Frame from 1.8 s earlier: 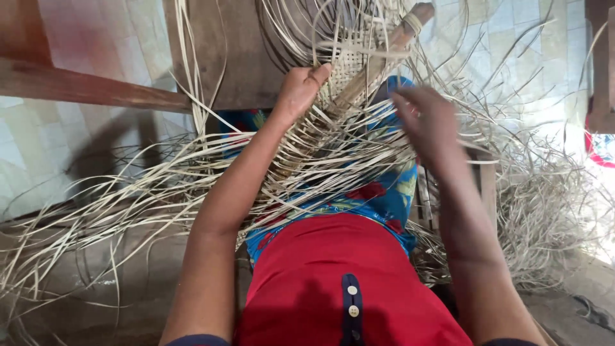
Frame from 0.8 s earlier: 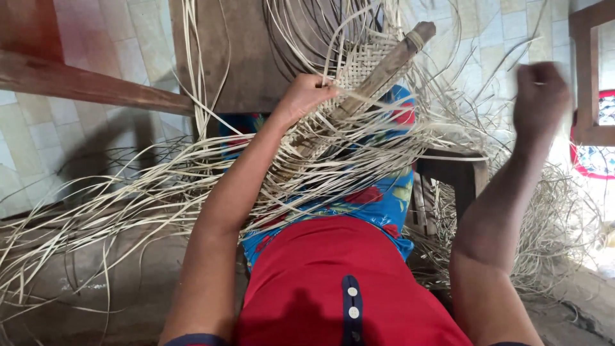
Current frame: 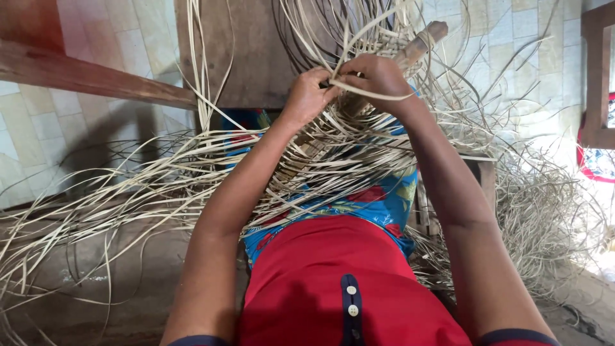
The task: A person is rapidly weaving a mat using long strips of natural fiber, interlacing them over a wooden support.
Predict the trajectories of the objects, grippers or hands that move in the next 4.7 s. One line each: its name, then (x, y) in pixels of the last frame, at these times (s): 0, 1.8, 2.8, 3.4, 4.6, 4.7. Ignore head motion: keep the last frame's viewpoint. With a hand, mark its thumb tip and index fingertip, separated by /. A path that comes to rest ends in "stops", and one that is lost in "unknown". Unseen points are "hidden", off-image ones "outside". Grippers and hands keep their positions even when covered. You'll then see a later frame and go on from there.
woven fiber mat on wooden stick: (329, 123) (312, 128) (326, 127) (320, 122) (321, 127) (320, 128)
left hand: (343, 88)/(341, 82) (44, 213)/(49, 205) (335, 90)/(329, 90) (320, 87)/(320, 93) (326, 90)/(319, 97) (325, 89)/(315, 99)
right hand: (340, 77)/(339, 75) (344, 74)/(345, 79) (348, 73)/(345, 79) (340, 79)/(345, 80) (336, 67)/(336, 71) (341, 64)/(340, 71)

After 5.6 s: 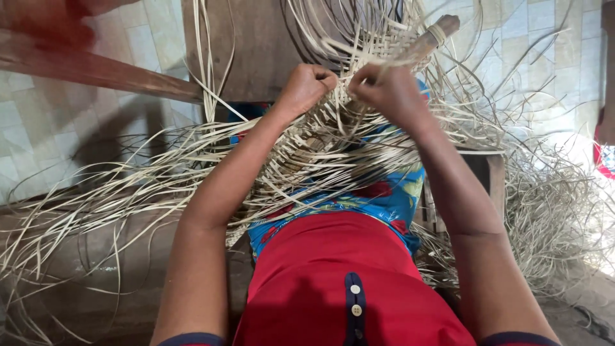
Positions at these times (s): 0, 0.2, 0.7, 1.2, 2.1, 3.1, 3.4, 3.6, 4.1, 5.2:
woven fiber mat on wooden stick: (324, 123) (323, 121) (327, 124) (328, 122) (326, 115) (326, 111) (327, 111) (328, 111) (329, 115) (334, 115)
left hand: (337, 79)/(339, 83) (338, 79)/(339, 83) (341, 88)/(344, 86) (338, 80)/(345, 81) (346, 74)/(342, 84) (405, 122)/(400, 117) (392, 116)/(390, 104) (376, 102)/(376, 85) (348, 79)/(347, 89) (356, 78)/(362, 67)
right hand: (352, 87)/(352, 91) (344, 99)/(350, 107) (354, 44)/(351, 53) (351, 68)/(349, 74) (353, 81)/(360, 87) (356, 83)/(353, 71) (371, 72)/(365, 68) (369, 72)/(368, 72) (360, 83)/(363, 85) (369, 59)/(372, 70)

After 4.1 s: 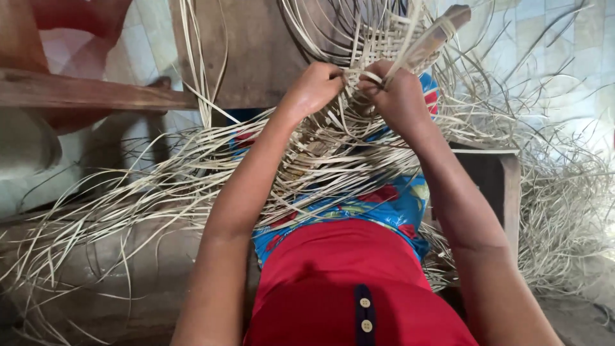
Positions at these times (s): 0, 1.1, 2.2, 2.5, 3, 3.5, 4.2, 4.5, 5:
left hand: (347, 79)/(347, 90) (356, 78)/(362, 65) (353, 89)/(351, 84) (358, 89)/(363, 73) (359, 75)/(360, 85) (365, 67)/(352, 79) (135, 160)/(131, 164) (68, 215)/(48, 221) (339, 95)/(332, 87)
right hand: (360, 85)/(363, 86) (369, 57)/(372, 69) (529, 75)/(562, 36) (377, 76)/(369, 77) (371, 82)/(374, 87) (344, 109)/(339, 99) (374, 77)/(363, 84) (362, 82)/(358, 82) (363, 96)/(357, 82)

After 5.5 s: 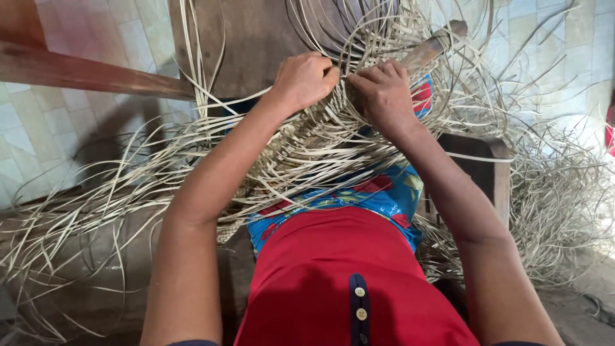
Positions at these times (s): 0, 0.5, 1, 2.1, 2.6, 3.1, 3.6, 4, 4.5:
left hand: (334, 72)/(327, 84) (335, 80)/(332, 86) (333, 77)/(329, 86) (343, 84)/(337, 86) (348, 70)/(347, 80) (356, 72)/(351, 87) (351, 72)/(346, 85) (349, 79)/(337, 85) (350, 82)/(349, 82)
right hand: (353, 94)/(348, 74) (349, 74)/(346, 68) (344, 106)/(345, 108) (359, 39)/(358, 50) (354, 85)/(357, 94) (358, 96)/(367, 94) (360, 67)/(372, 75) (362, 64)/(373, 71) (383, 51)/(387, 47)

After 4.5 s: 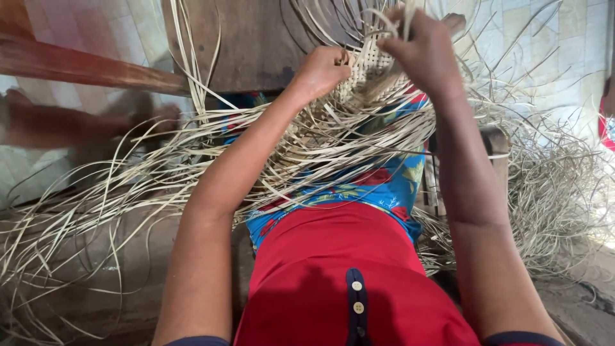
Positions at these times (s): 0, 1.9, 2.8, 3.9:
left hand: (347, 73)/(347, 74) (342, 53)/(329, 70) (350, 69)/(351, 60) (364, 76)/(356, 83)
right hand: (380, 41)/(384, 36) outside/(610, 49) (357, 52)/(347, 48) (357, 52)/(358, 59)

